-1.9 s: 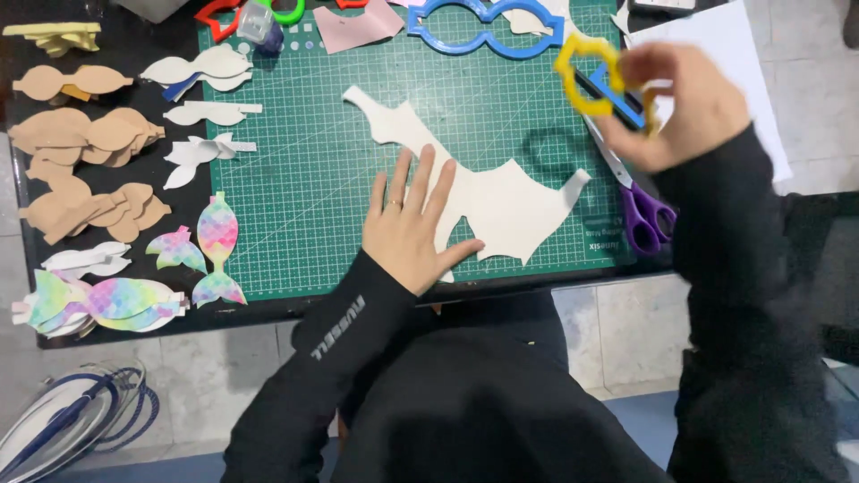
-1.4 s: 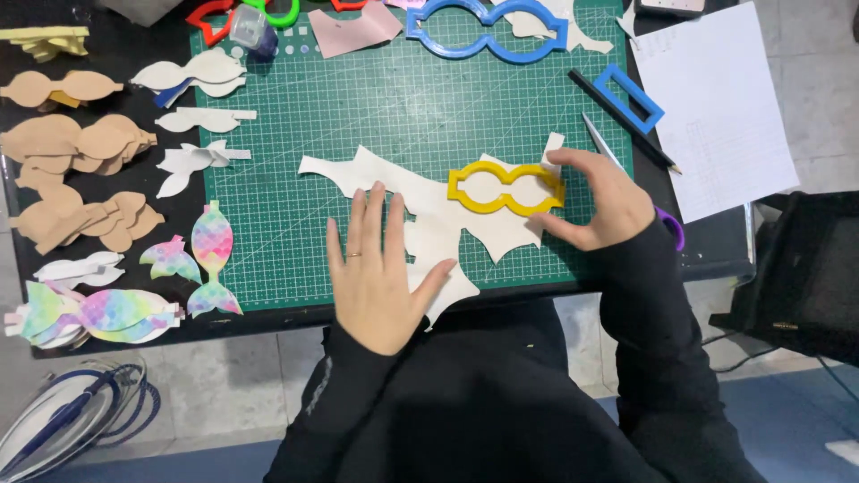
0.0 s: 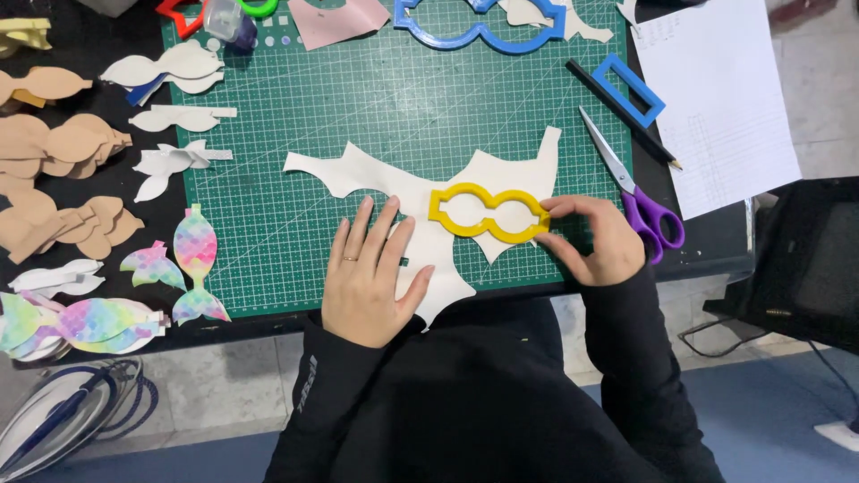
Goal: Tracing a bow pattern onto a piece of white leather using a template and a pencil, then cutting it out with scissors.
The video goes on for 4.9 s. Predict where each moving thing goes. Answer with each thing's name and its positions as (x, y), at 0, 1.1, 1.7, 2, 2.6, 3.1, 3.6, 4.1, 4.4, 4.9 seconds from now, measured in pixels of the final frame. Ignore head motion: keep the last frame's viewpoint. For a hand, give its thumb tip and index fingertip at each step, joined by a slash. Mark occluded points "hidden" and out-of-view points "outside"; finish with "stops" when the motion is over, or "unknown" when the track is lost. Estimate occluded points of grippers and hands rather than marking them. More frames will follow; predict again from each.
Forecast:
white leather scrap: (423, 204) (430, 202) (426, 252) stops
yellow bow template: (489, 213) (502, 178) (500, 176) (494, 175) (497, 175) (498, 168) (497, 175) stops
left hand: (432, 265)/(411, 220) (447, 277)/(407, 221) (483, 207)/(467, 150) (480, 207)/(462, 153) (479, 206)/(461, 155) (482, 209)/(458, 144) (481, 208)/(461, 150) (478, 202)/(463, 154) (480, 201)/(469, 148) (480, 204)/(479, 158)
right hand: (540, 238)/(557, 211) (551, 203)/(572, 186) (551, 190)/(566, 173) (547, 183)/(562, 167) (550, 183)/(560, 163) (549, 178)/(561, 157) (549, 182)/(561, 162) (547, 184)/(557, 161) (547, 180)/(556, 162) (640, 141)/(651, 122)

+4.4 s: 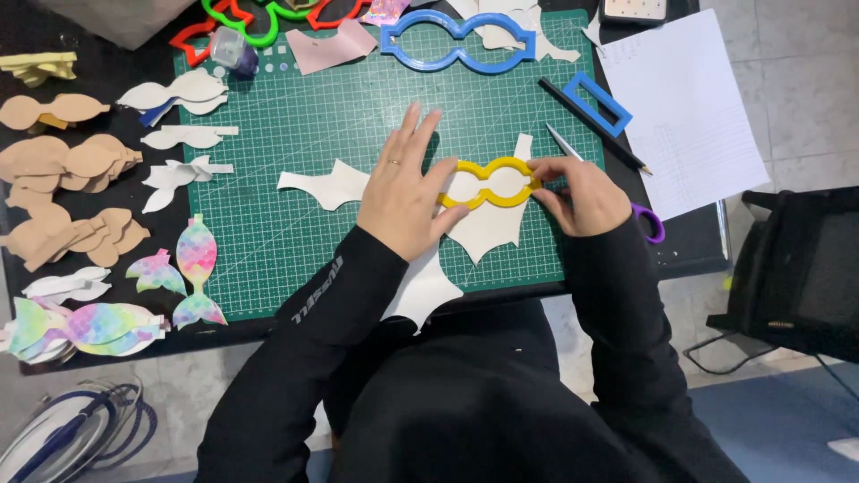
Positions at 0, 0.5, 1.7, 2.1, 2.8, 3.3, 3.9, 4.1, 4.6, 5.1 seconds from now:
yellow bow template: (485, 184) (485, 184) (469, 184) (465, 185) (470, 184) (482, 182) (483, 179) (483, 181) (473, 185) (472, 186)
black pencil: (596, 126) (597, 120) (526, 182) (519, 185) (527, 169) (552, 127) (566, 119) (581, 123) (533, 158) (532, 160)
right hand: (532, 188)/(540, 171) (616, 150)/(624, 132) (459, 181)/(485, 180) (455, 182)/(477, 181) (466, 179)/(487, 174) (494, 165)/(514, 157) (503, 153)/(525, 148) (505, 144)/(522, 139) (462, 174)/(484, 164) (458, 177)/(480, 167)

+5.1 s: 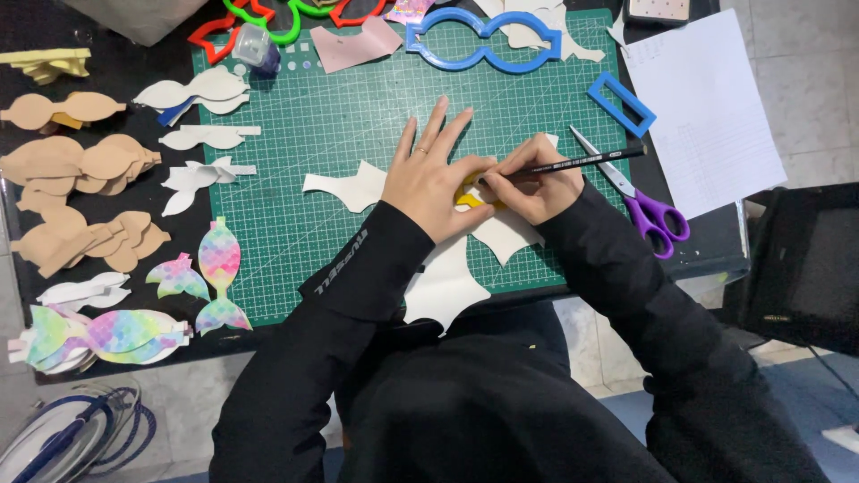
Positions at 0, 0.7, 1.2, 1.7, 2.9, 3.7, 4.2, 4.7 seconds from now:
black pencil: (562, 165) (593, 203) (608, 172) (617, 157) (631, 178) (617, 167) (631, 137) (624, 152)
right hand: (484, 180)/(506, 171) (514, 183)/(532, 210) (527, 172)/(550, 173) (533, 161)/(553, 164) (561, 171)/(579, 175) (537, 182)/(562, 177) (555, 164)/(578, 162) (560, 165)/(574, 160)

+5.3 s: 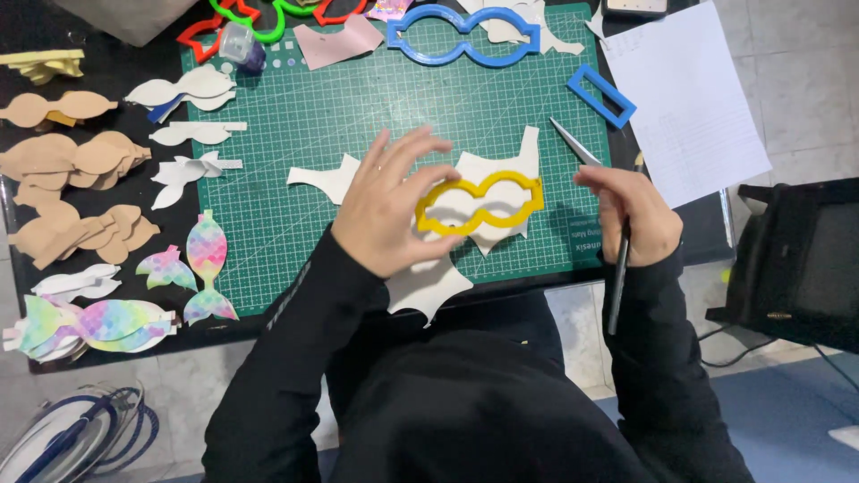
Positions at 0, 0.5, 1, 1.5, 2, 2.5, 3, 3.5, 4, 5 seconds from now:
yellow bow template: (479, 204) (485, 269) (483, 206) (482, 208) (481, 209) (480, 210) (482, 210) (474, 213) stops
black pencil: (621, 255) (589, 300) (568, 235) (569, 231) (569, 231) (568, 231) (622, 256) (551, 184) (526, 211) (528, 198)
left hand: (466, 237)/(454, 185) (468, 298)/(466, 239) (461, 234)/(458, 173) (468, 238)/(453, 180) (467, 235)/(452, 183) (463, 232)/(452, 186) (468, 230)/(451, 187) (468, 234)/(452, 191) (461, 233)/(451, 192) (461, 230)/(450, 191)
right hand: (606, 187)/(583, 172) (534, 281)/(536, 245) (529, 221)/(532, 187) (528, 220)/(532, 191) (529, 223)/(531, 193) (530, 222)/(530, 193) (584, 220)/(557, 184) (481, 200)/(497, 192) (458, 208)/(480, 206) (462, 208)/(482, 204)

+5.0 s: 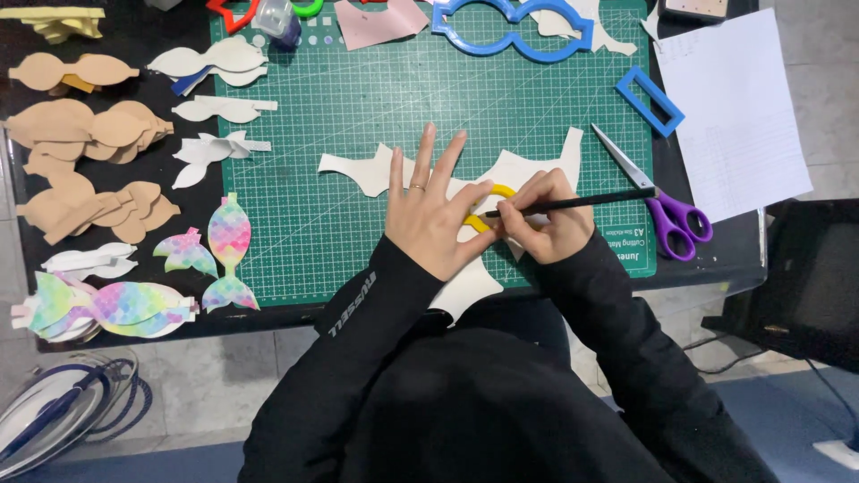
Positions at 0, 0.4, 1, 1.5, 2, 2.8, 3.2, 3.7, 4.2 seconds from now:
black pencil: (570, 203) (593, 162) (604, 154) (576, 205) (570, 213) (614, 228) (629, 205) (644, 234) (644, 229)
right hand: (498, 207)/(520, 205) (528, 194)/(547, 186) (538, 185)/(558, 182) (500, 205)/(527, 201) (500, 204)/(521, 205) (533, 207)/(558, 214) (543, 194)/(571, 200) (568, 197)/(591, 211) (575, 204)/(595, 215)

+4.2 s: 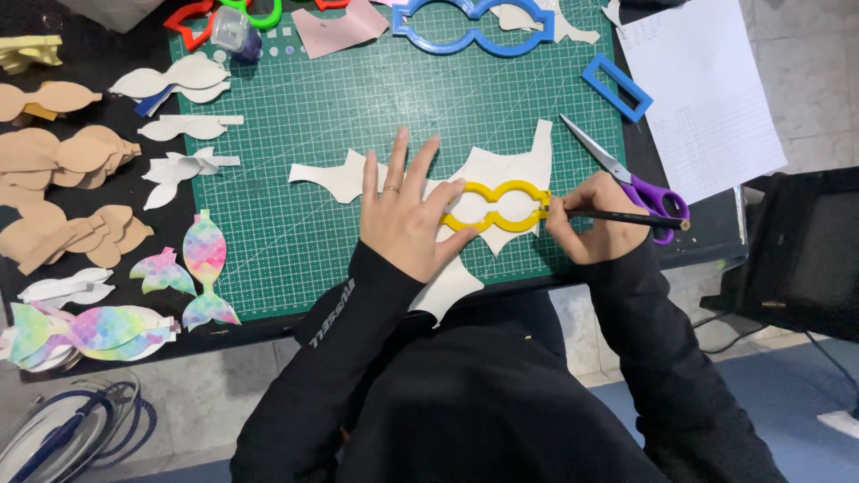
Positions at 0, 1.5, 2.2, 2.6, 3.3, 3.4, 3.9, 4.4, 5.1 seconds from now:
white leather scrap: (432, 192) (432, 192) (432, 192) (432, 192) (437, 210) (435, 210) (431, 210) (442, 204) (470, 212)
yellow bow template: (493, 207) (492, 205) (496, 214) (497, 217) (662, 172) (662, 176) (633, 194) (497, 194) (397, 196)
black pencil: (617, 217) (628, 151) (591, 259) (581, 230) (708, 255) (706, 257) (694, 263) (596, 236) (490, 216)
left hand: (475, 232)/(460, 186) (473, 232)/(460, 187) (446, 285)/(417, 209) (396, 347)/(389, 338) (400, 316)/(404, 297) (402, 319)/(404, 298) (424, 319)/(423, 293) (462, 304)/(444, 276) (384, 210)/(356, 172)
right hand: (549, 197)/(569, 207) (549, 182)/(576, 178) (581, 223)/(568, 192) (541, 228)/(549, 187) (690, 219)/(717, 187) (690, 223)/(718, 192) (666, 232)/(693, 202) (557, 210)/(573, 175) (450, 206)/(455, 180)

